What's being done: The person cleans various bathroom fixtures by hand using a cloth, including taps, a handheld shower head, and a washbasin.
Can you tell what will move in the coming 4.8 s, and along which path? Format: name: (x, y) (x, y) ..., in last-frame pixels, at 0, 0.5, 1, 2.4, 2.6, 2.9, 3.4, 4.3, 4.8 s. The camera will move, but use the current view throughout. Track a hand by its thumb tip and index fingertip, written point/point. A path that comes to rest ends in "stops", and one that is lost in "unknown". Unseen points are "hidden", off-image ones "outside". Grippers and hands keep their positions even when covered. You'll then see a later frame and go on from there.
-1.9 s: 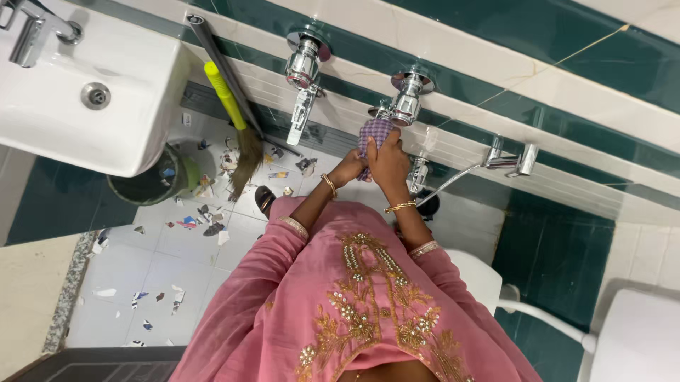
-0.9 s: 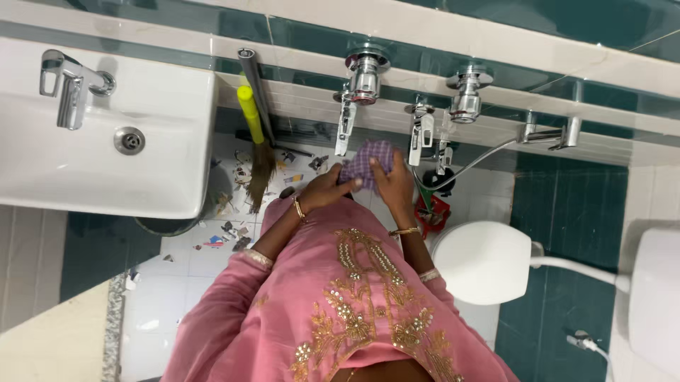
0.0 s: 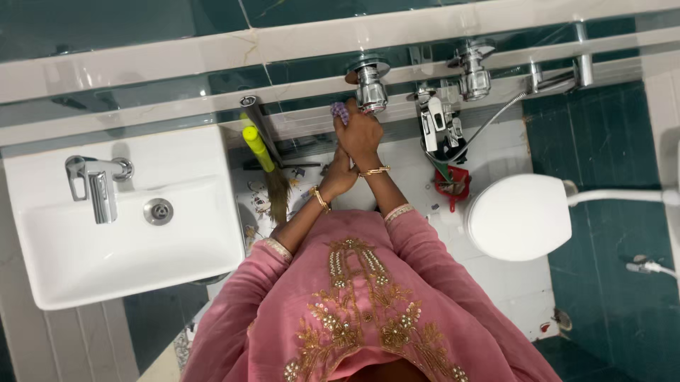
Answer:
purple checked cloth: (340, 111) (353, 125) (419, 183) outside (630, 152) (523, 194) (485, 326) (443, 292) (470, 381)
chrome handheld sprayer with hose: (571, 75) (571, 75) (571, 75) (612, 131) (596, 173) (554, 290) (431, 297) outside outside
left hand: (363, 165)/(348, 135) (348, 167)/(348, 148) (403, 191)/(396, 193) (570, 151)/(629, 142) (552, 205)/(639, 177) (552, 343)/(594, 302) (503, 336)/(443, 265) outside outside
right hand: (337, 117)/(348, 107) (349, 144)/(350, 114) (419, 187)/(422, 166) outside (600, 188)/(630, 150) (506, 210)/(509, 189) (494, 335)/(487, 305) (440, 286)/(436, 276) (468, 378)/(449, 368)

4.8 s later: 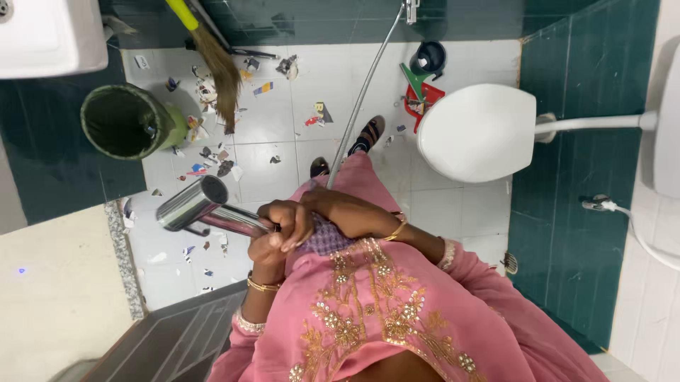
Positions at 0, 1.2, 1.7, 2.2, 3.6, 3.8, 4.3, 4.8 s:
purple checked cloth: (324, 231) (363, 103) (374, 65) (354, 141) (371, 170) (379, 140) (492, 72) (517, 94)
chrome handheld sprayer with hose: (209, 211) (199, 249) hidden hidden (318, 258) (378, 223) outside outside
left hand: (271, 237)/(275, 240) (263, 254)/(255, 264) unknown
right hand: (322, 228)/(302, 214) (369, 82)/(363, 78) (380, 43)/(376, 44) (358, 123)/(353, 124) (366, 169)/(363, 160) (374, 147)/(375, 136) (493, 93)/(504, 86) (524, 95)/(527, 92)

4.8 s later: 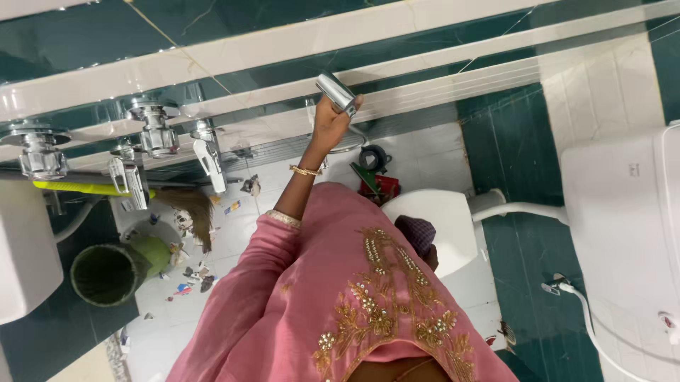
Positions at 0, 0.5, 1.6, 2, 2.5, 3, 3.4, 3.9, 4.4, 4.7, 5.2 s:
purple checked cloth: (415, 231) (413, 209) (399, 184) (340, 182) (210, 194) (185, 228) (180, 238) (142, 232) (38, 208) (121, 224) (108, 163)
left hand: (360, 98)/(349, 102) (346, 116)/(346, 109) (342, 121)/(329, 108) (328, 194)/(317, 163) (187, 217)/(169, 200) (121, 246)/(119, 236) (144, 262)/(120, 249) (71, 237)/(68, 236) outside (79, 174)/(8, 183) (36, 153)/outside
right hand: (421, 234)/(425, 228) (416, 220)/(419, 215) (411, 198)/(414, 186) (359, 184)/(355, 170) (244, 189)/(237, 171) (231, 212)/(220, 191) (222, 216)/(235, 206) (200, 210)/(183, 198) (141, 191)/(129, 190) (119, 317)/(126, 284) (197, 103)/(245, 100)

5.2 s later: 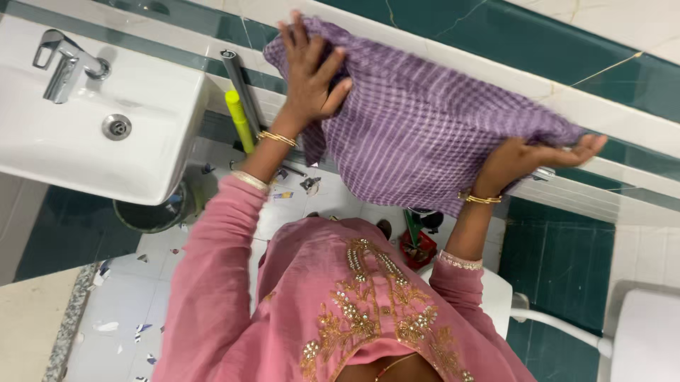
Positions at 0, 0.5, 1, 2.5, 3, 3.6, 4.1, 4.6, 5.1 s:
purple checked cloth: (414, 127) (370, 118) (372, 117) (355, 154) (355, 158) (355, 153) (349, 169) (355, 154) (351, 170)
left hand: (351, 88)/(341, 50) (330, 115)/(346, 95) (340, 117)/(353, 97) (313, 159)/(300, 125) (328, 160)/(307, 133) (327, 139)/(327, 126) (314, 166)/(318, 155) (325, 138)/(329, 131) (318, 162)/(322, 155)
right hand: (524, 124)/(592, 146) (404, 138)/(409, 122) (410, 133)/(405, 118) (386, 181)/(387, 165) (363, 185)/(380, 169) (385, 163)/(382, 158) (384, 185)/(383, 175) (388, 162)/(381, 157) (386, 185)/(385, 174)

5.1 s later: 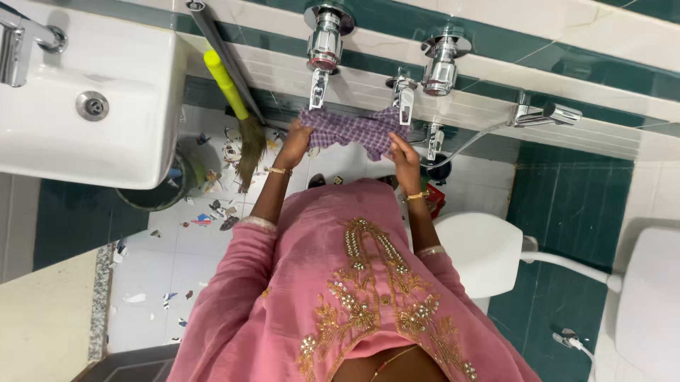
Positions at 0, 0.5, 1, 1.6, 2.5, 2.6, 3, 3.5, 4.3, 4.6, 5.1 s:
purple checked cloth: (352, 131) (361, 125) (365, 92) (359, 100) (362, 93) (363, 96) (361, 94) (359, 96) (372, 126) (346, 143) (366, 120)
left hand: (316, 125)/(319, 117) (307, 125)/(291, 104) (326, 64)/(308, 65) (329, 112)/(305, 98) (333, 84)/(312, 83) (333, 95)/(309, 89) (325, 103)/(311, 100) (321, 104)/(306, 104) (331, 160)/(321, 129) (296, 148)/(284, 122) (326, 123)/(326, 101)
right hand: (392, 144)/(389, 132) (399, 146)/(409, 132) (397, 86)/(404, 83) (394, 97)/(418, 91) (409, 92)/(414, 95) (407, 100)/(415, 103) (391, 104)/(415, 109) (392, 103)/(409, 110) (405, 141)/(412, 140) (403, 161)/(413, 155) (402, 133)/(414, 116)

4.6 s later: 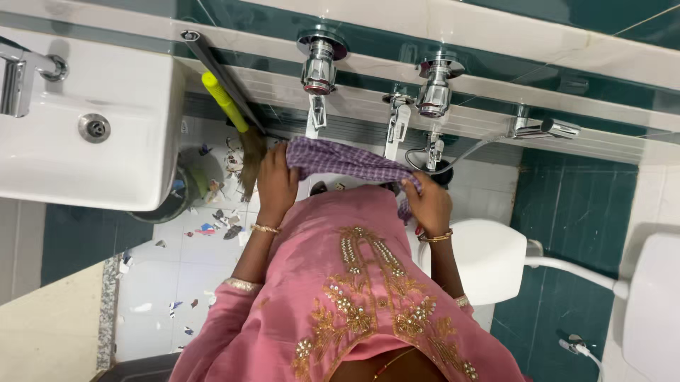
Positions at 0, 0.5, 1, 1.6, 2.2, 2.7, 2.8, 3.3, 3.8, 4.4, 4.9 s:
purple checked cloth: (345, 161) (366, 139) (350, 154) (356, 135) (354, 132) (340, 205) (344, 196) (392, 89) (381, 89) (390, 94) (387, 86)
left hand: (297, 167)/(284, 142) (326, 143)/(325, 122) (300, 161)/(297, 140) (317, 121)/(316, 120) (317, 120)/(314, 116) (292, 198)/(292, 182) (287, 193)/(281, 172) (343, 101)/(329, 59) (350, 94)/(342, 64) (347, 79)/(340, 73) (350, 79)/(341, 54)
right hand: (403, 179)/(413, 172) (402, 151)/(413, 134) (398, 165)/(404, 151) (396, 135)/(392, 141) (394, 131)/(392, 135) (386, 210)/(389, 203) (400, 207)/(407, 195) (419, 123)/(447, 85) (417, 86)/(432, 78) (417, 101)/(422, 81) (428, 92)/(436, 76)

